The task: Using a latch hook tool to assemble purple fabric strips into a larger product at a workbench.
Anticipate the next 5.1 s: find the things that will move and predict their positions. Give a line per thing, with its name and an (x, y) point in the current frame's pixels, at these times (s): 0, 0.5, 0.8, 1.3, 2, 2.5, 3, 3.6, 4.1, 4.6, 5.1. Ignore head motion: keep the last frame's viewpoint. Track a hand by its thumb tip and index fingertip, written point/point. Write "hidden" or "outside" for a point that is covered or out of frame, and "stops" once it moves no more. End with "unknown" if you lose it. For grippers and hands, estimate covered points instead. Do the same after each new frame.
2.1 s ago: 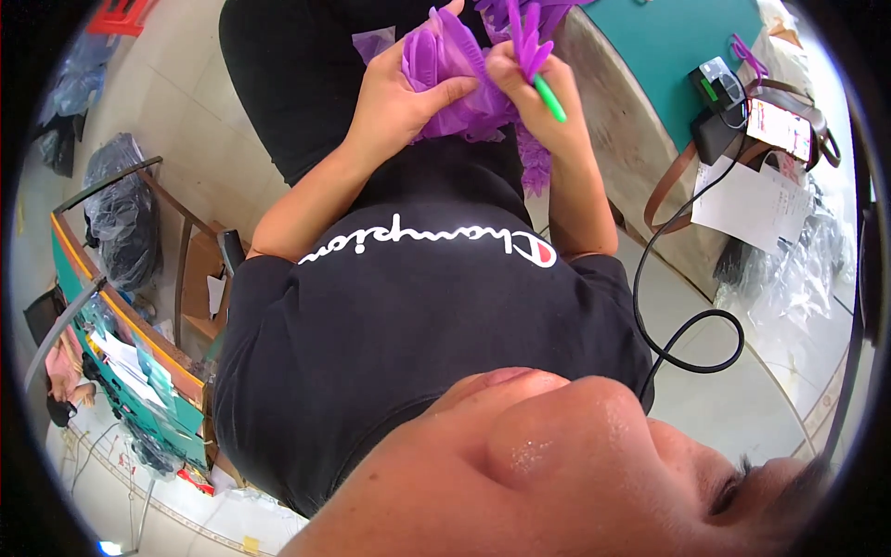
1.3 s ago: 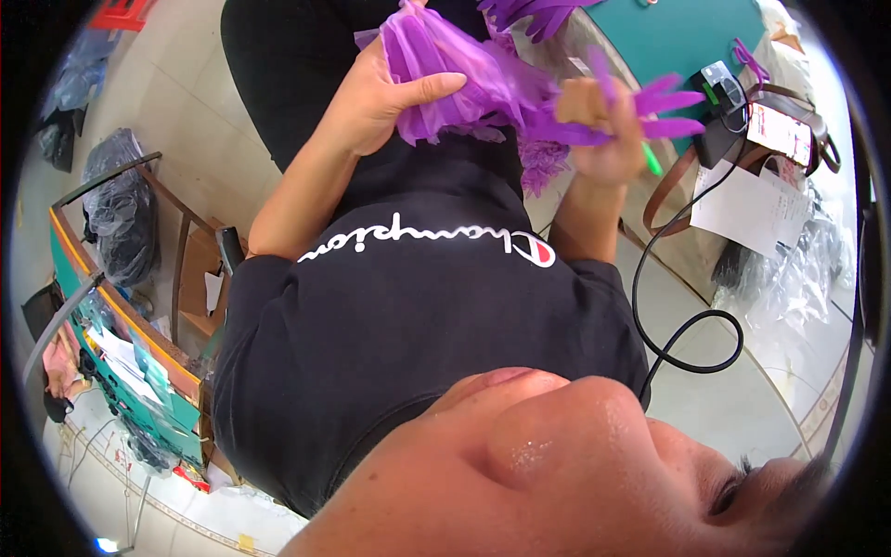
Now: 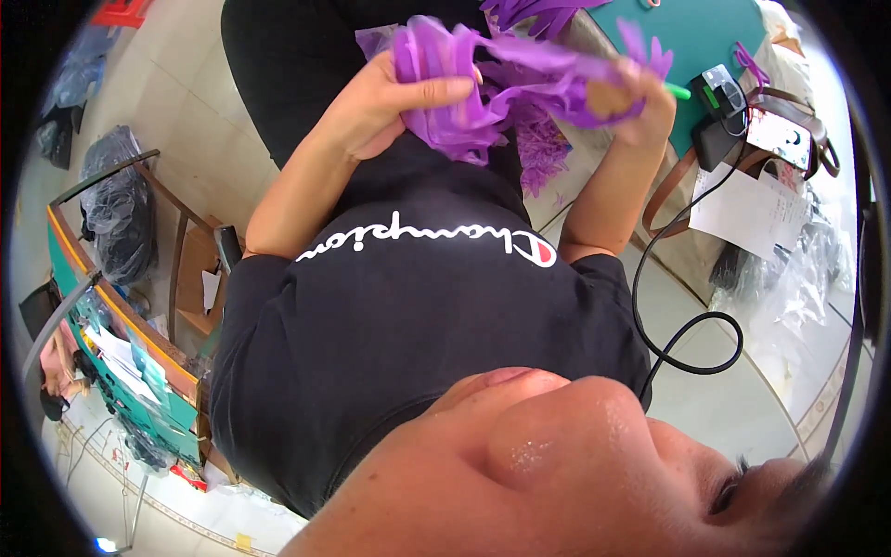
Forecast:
green-handled hook tool: (671, 89) (541, 191) (536, 187) (628, 112) (723, 182) (719, 175) (574, 99) (538, 123) (587, 122) (580, 144) (681, 81)
bundle of purple strips: (494, 86) (449, 82) (446, 83) (481, 89) (528, 107) (527, 91) (476, 84) (454, 91) (481, 82) (469, 76) (519, 85)
left hand: (466, 87)/(475, 74) (472, 56)/(466, 59) (475, 60)/(466, 62) (466, 56)/(462, 45) (445, 51)/outside (430, 60)/(419, 0) (483, 76)/(496, 47) (433, 48)/(467, 64) (488, 99)/(469, 18) (485, 73)/outside (445, 130)/(458, 123)
right hand: (631, 51)/(630, 80) (472, 148)/(485, 127) (468, 138)/(486, 128) (595, 57)/(572, 78) (737, 147)/(718, 153) (738, 116)/(713, 104) (515, 45)/(506, 55) (457, 106)/(462, 93) (554, 59)/(519, 79) (571, 106)/(518, 135) (687, 41)/(648, 57)

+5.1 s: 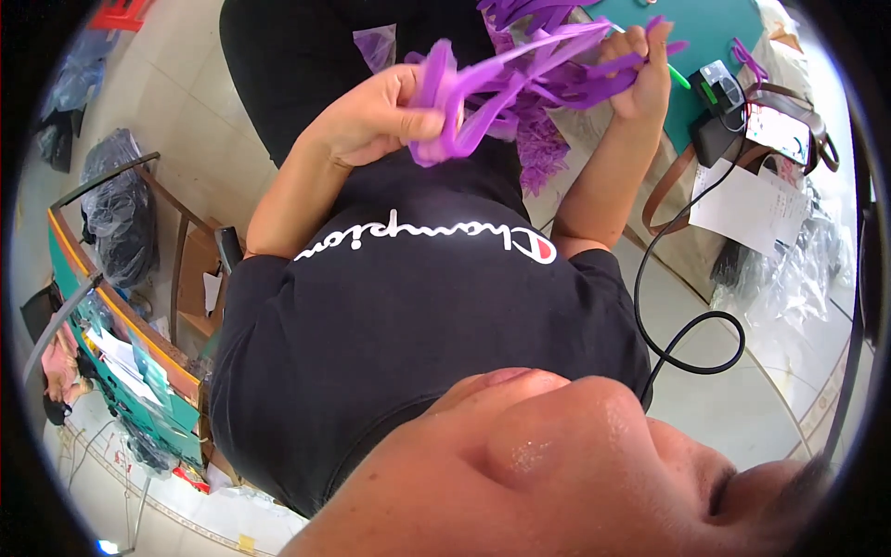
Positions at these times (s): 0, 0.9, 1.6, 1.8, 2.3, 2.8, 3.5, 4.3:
green-handled hook tool: (674, 74) (531, 138) (632, 128) (622, 129) (592, 133) (587, 136) (656, 91) (530, 169)
bundle of purple strips: (512, 84) (461, 81) (510, 97) (543, 105) (480, 81) (478, 77) (540, 85) (465, 97)
left hand: (441, 129)/(454, 122) (468, 71)/(457, 73) (464, 77)/(464, 43) (426, 54)/(433, 21) (477, 89)/(451, 17) (471, 90)/outside (458, 138)/(488, 49) (461, 59)/(445, 64)
right hand: (679, 34)/(641, 51) (462, 97)/(475, 126) (566, 77)/(561, 85) (758, 155)/(727, 164) (560, 80)/(540, 129) (546, 83)/(533, 127) (633, 31)/(604, 45) (452, 125)/(476, 130)

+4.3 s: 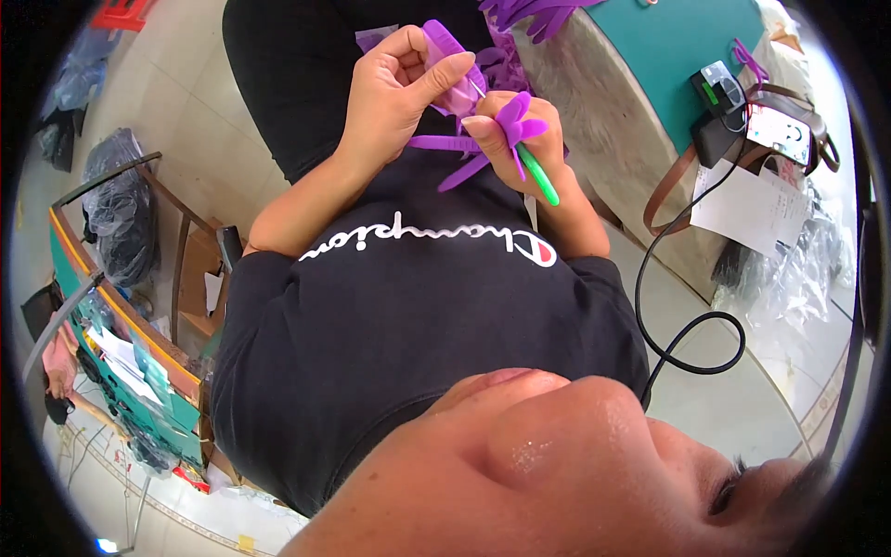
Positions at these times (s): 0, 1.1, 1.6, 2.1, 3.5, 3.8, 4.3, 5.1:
green-handled hook tool: (535, 170) (556, 104) (675, 103) (791, 128) (425, 6) (514, 31) (461, 35) (463, 52)
bundle of purple strips: (471, 97) (495, 93) (630, 138) (659, 105) (325, 48) (329, 56) (326, 70) (350, 63)
left hand: (467, 60)/(451, 64) (477, 82)/(474, 54) (255, 22)/(254, 12) (372, 71)/(391, 15) (177, 31)/outside (205, 44)/(212, 15) (266, 13)/outside (304, 21)/outside
right hand: (457, 126)/(481, 131) (497, 63)/(484, 74) (802, 230)/(786, 225) (808, 88)/(784, 89) (382, 6)/(413, 1) (453, 14)/(482, 21) outside/(454, 8) (391, 27)/(435, 33)

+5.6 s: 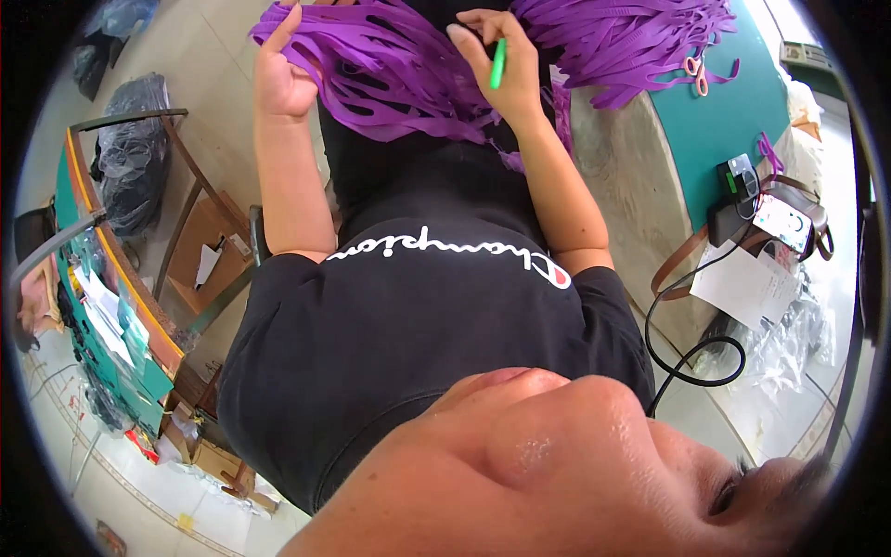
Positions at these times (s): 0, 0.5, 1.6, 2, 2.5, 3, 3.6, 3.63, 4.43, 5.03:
green-handled hook tool: (498, 61) (522, 77) (461, 51) (516, 80) (520, 52) (533, 64) (560, 77) (555, 78) (606, 118) (409, 86)
bundle of purple strips: (397, 72) (390, 77) (403, 75) (404, 73) (419, 83) (417, 89) (417, 84) (415, 82) (405, 72) (375, 80)
left hand: (298, 5)/outside (265, 1)/outside outside outside outside outside/(314, 20) outside outside outside outside
right hand: (458, 35)/(489, 45) (481, 45)/(507, 59) (437, 7)/(469, 13) (461, 30)/(485, 50) (451, 32)/(492, 36) (462, 49)/(503, 66) (488, 47)/(526, 70) (483, 48)/(522, 69) (553, 98)/(575, 93) (374, 74)/(414, 66)

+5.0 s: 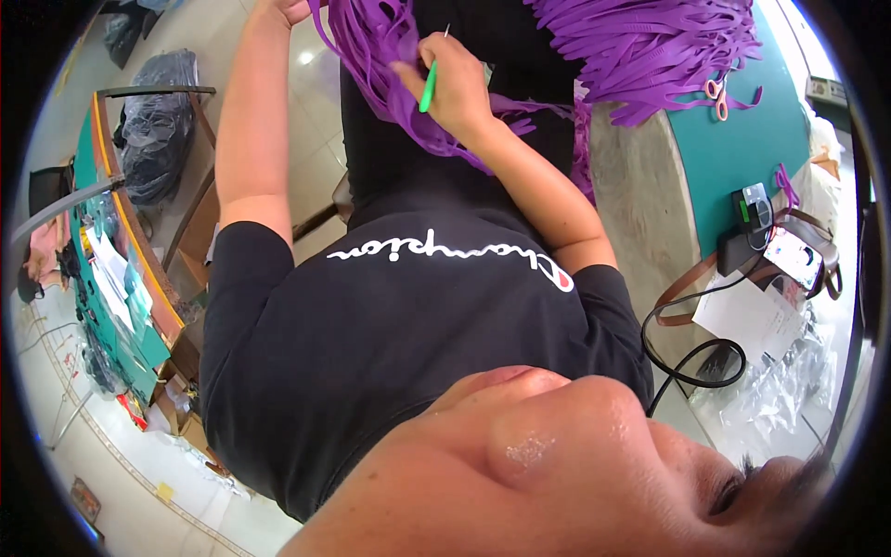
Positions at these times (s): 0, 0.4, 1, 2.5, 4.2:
green-handled hook tool: (429, 85) (533, 58) (521, 67) (561, 31) (845, 184)
single purple strip: hidden hidden hidden (492, 10) (721, 84)
left hand: outside outside outside outside (642, 132)/(645, 106)
right hand: (396, 71)/(435, 66) (496, 31)/(513, 48) (488, 33)/(513, 49) outside/(545, 9) unknown

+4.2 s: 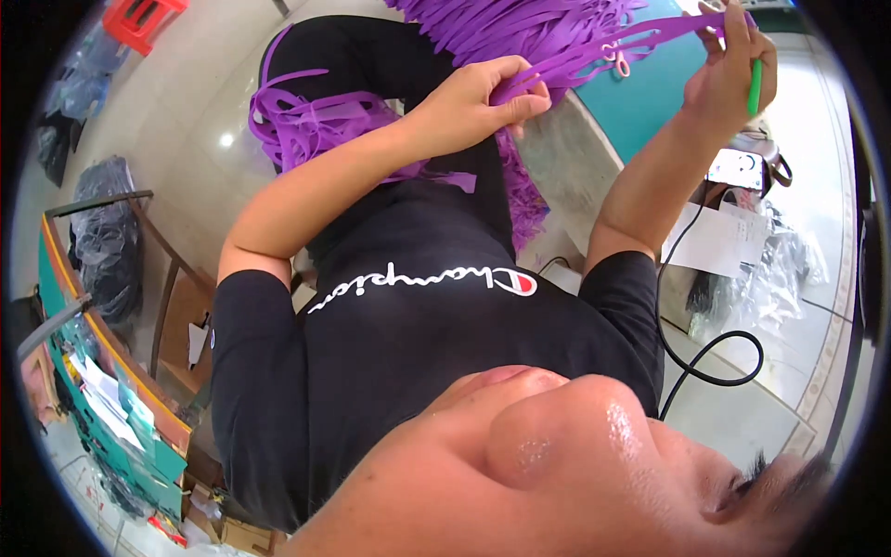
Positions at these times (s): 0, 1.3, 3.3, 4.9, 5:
green-handled hook tool: (755, 84) (644, 94) (480, 114) (538, 197) (545, 204)
single purple strip: (613, 45) (612, 82) stops
single purple strip: hidden (241, 111) (320, 74) (324, 62) (323, 67)
left hand: (550, 118)/(548, 93) (227, 109)/(221, 95) (221, 66)/(244, 64) (161, 39)/(174, 39) (161, 27)/(186, 20)
right hand: (737, 8)/(737, 31) (639, 90)/(667, 102) (467, 75)/(461, 66) (539, 175)/(545, 177) (543, 183)/(550, 185)

